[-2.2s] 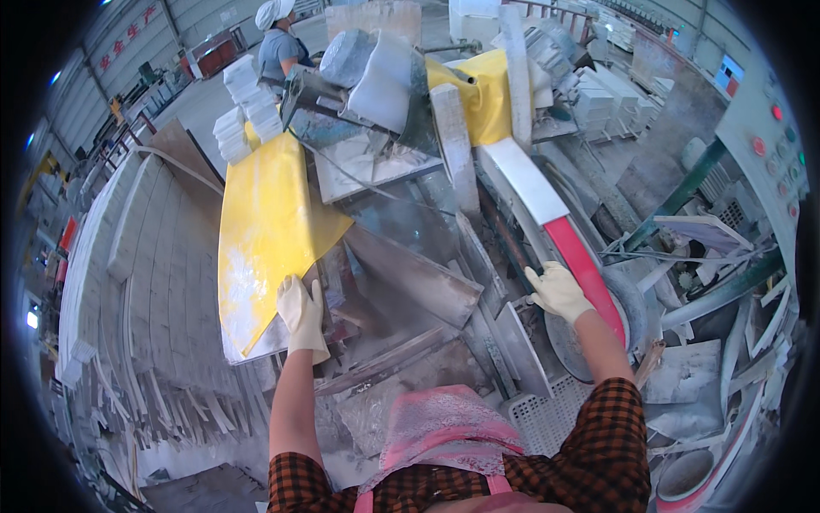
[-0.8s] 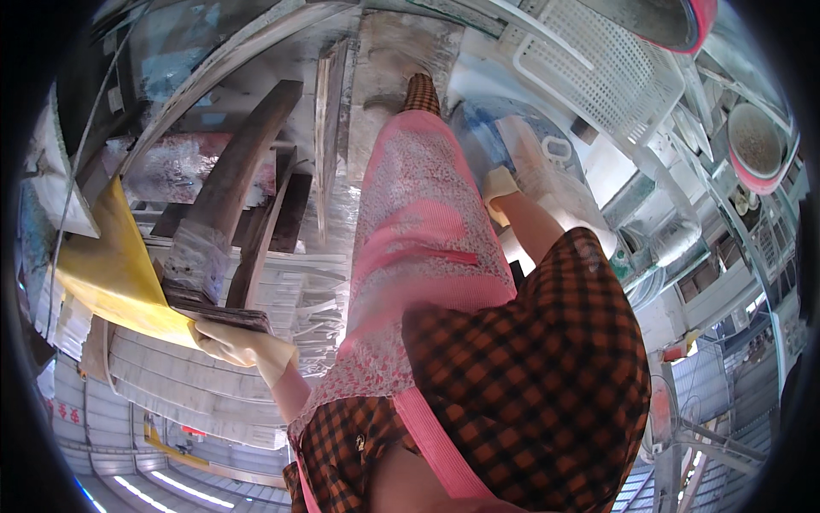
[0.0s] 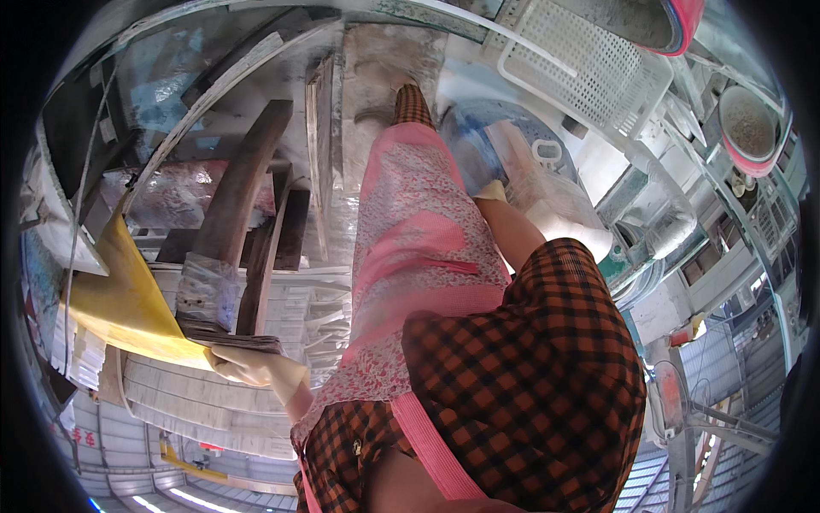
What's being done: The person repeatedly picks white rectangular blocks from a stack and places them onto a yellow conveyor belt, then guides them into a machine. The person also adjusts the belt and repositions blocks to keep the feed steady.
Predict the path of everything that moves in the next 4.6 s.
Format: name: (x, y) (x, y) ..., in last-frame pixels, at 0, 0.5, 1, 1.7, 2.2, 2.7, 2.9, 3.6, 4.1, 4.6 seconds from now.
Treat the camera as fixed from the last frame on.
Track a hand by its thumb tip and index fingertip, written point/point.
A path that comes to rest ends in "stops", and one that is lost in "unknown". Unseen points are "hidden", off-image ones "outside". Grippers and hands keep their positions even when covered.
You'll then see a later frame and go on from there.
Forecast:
left hand: (206, 345)/(206, 343) (214, 345)/(212, 343) (216, 345)/(212, 344) (223, 341)/(218, 342) (213, 311)/(208, 313) (204, 302)/(194, 306) (208, 289)/(198, 292) (204, 297)/(195, 302) (233, 310)/(216, 315) (218, 304)/(208, 306)
right hand: (461, 197)/(485, 188) (469, 183)/(491, 172) (481, 171)/(498, 159) (493, 130)/(494, 126) (436, 45)/(431, 38) (540, 47)/(526, 34) (553, 45)/(542, 34) unknown

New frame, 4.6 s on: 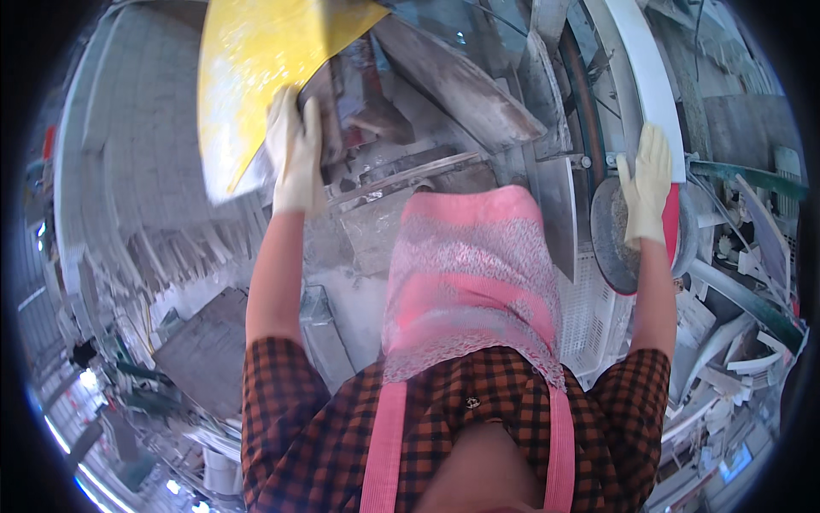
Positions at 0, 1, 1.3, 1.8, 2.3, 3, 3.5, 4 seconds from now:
left hand: (311, 104)/(295, 91) (221, 207)/(218, 196) (256, 127)/(241, 113) (279, 112)/(257, 105) (287, 112)/(261, 108) (299, 107)/(278, 108) stops
right hand: (625, 154)/(649, 123) (668, 174)/(681, 152) (662, 169)/(677, 152) (639, 139)/(659, 120) (633, 147)/(658, 124) (641, 150)/(665, 126) (645, 156)/(668, 132) (642, 164)/(669, 146)

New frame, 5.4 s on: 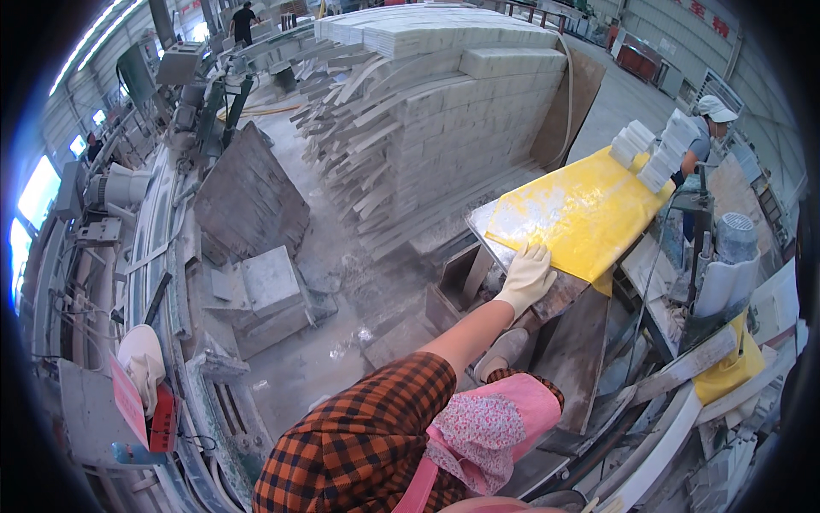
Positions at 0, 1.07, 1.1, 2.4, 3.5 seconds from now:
right hand: (597, 497)/(619, 498) outside outside (604, 512)/outside (539, 247)/(536, 251)

